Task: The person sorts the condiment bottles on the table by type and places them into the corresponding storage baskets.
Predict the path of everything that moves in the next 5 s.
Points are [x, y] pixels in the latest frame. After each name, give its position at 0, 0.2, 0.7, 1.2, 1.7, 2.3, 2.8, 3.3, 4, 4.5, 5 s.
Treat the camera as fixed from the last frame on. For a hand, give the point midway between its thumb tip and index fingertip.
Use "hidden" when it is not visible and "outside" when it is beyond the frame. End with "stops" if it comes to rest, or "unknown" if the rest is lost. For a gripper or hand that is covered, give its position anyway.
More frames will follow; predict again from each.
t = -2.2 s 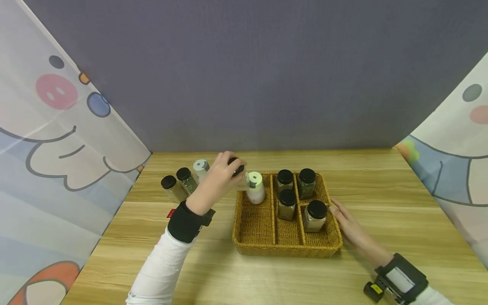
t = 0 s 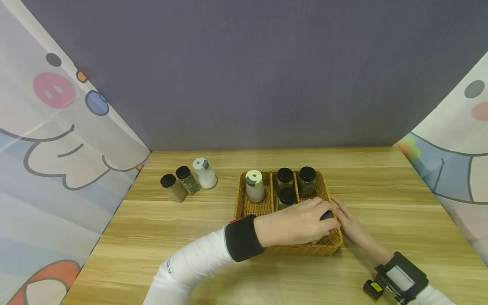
black-lidded jar of pale beige powder: [325, 223] [329, 226] [331, 228] [329, 234] [328, 239] hidden hidden [321, 233] [318, 231] stops
left hand: [337, 230] [341, 229] [343, 231] [341, 234] [338, 239] [333, 243] [332, 243] [329, 242] [305, 224] [275, 208] [247, 204]

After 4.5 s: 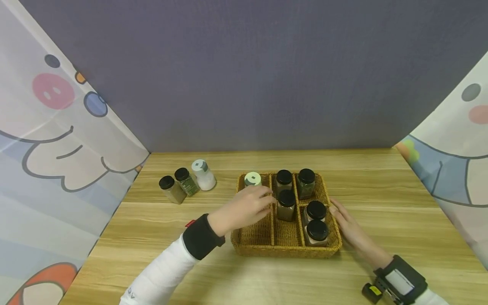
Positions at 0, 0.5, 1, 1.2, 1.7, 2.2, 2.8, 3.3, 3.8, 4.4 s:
left hand: [274, 210] [246, 206] [223, 201] [214, 199] [195, 193] [177, 187] [170, 187] stops

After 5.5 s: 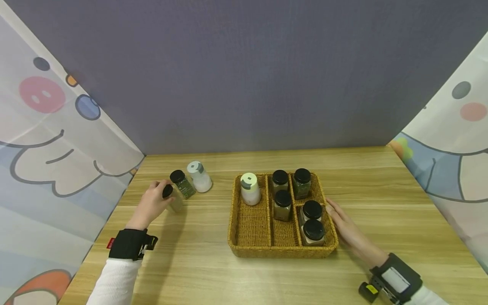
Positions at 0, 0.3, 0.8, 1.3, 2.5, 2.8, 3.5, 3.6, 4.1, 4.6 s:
black-lidded jar of brown powder: [172, 198] [175, 198] [184, 196] [197, 195] [228, 189] [238, 190] [262, 196] [265, 198] [277, 206] [283, 214]
left hand: [167, 194] [172, 194] [183, 194] [196, 193] [231, 188] [242, 189] [270, 201] [273, 203] [285, 212] [291, 221]

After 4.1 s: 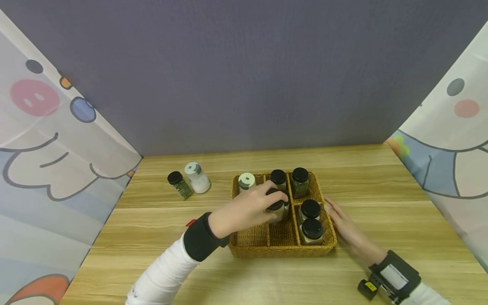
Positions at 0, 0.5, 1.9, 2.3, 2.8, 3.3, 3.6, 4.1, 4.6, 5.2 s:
black-lidded jar of brown powder: [275, 206] [282, 214] [286, 227] [286, 228] [285, 228] [284, 229] [282, 229] stops
left hand: [283, 212] [290, 221] [295, 235] [295, 235] [295, 235] [291, 235] [289, 235] [289, 235] [286, 229] [259, 202]

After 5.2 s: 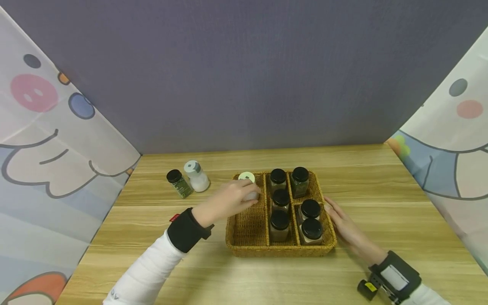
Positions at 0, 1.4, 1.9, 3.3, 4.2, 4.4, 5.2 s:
black-lidded jar of green herbs: [179, 183] [179, 183] [180, 184] [180, 185] [180, 184] [184, 182] [201, 179]
left hand: [259, 202] [186, 174] [178, 175] [174, 178] [177, 176] [181, 175] [200, 171]

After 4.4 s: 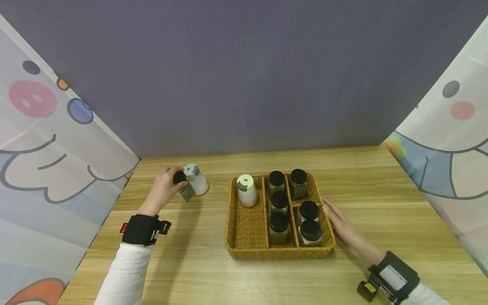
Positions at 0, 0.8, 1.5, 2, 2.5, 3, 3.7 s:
black-lidded jar of green herbs: [183, 185] [200, 181] [224, 176] [232, 178] [234, 174] [250, 171] [277, 172]
left hand: [180, 178] [199, 174] [228, 169] [238, 171] [239, 166] [258, 164] [288, 165]

